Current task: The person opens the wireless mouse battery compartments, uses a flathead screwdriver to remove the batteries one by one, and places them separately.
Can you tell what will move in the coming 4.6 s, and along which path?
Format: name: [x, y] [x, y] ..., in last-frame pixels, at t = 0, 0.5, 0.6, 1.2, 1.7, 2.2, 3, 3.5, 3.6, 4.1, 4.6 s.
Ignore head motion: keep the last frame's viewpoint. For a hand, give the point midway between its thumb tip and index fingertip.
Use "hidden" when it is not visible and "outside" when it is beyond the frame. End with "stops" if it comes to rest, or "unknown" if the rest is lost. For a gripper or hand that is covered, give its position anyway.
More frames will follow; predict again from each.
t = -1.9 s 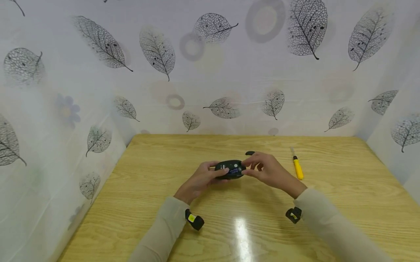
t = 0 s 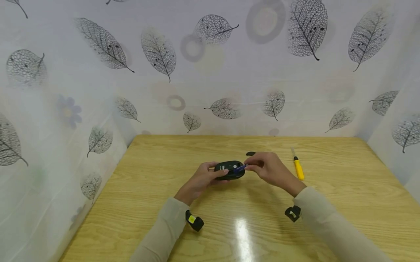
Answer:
black wireless mouse: [230, 170] [226, 172] [225, 172] [225, 172] [225, 171] [225, 171] [225, 172] [224, 174] [223, 174] [221, 178] [220, 180]
blue battery: [241, 168] [251, 163] [253, 162] [265, 161] [271, 162] stops
left hand: [227, 168] [223, 170] [223, 170] [222, 170] [222, 170] [222, 170] [222, 171] [221, 173] [221, 173] [219, 176] [218, 177]
right hand: [245, 167] [255, 162] [258, 161] [270, 160] [275, 161] [277, 163] [277, 163] [278, 163] stops

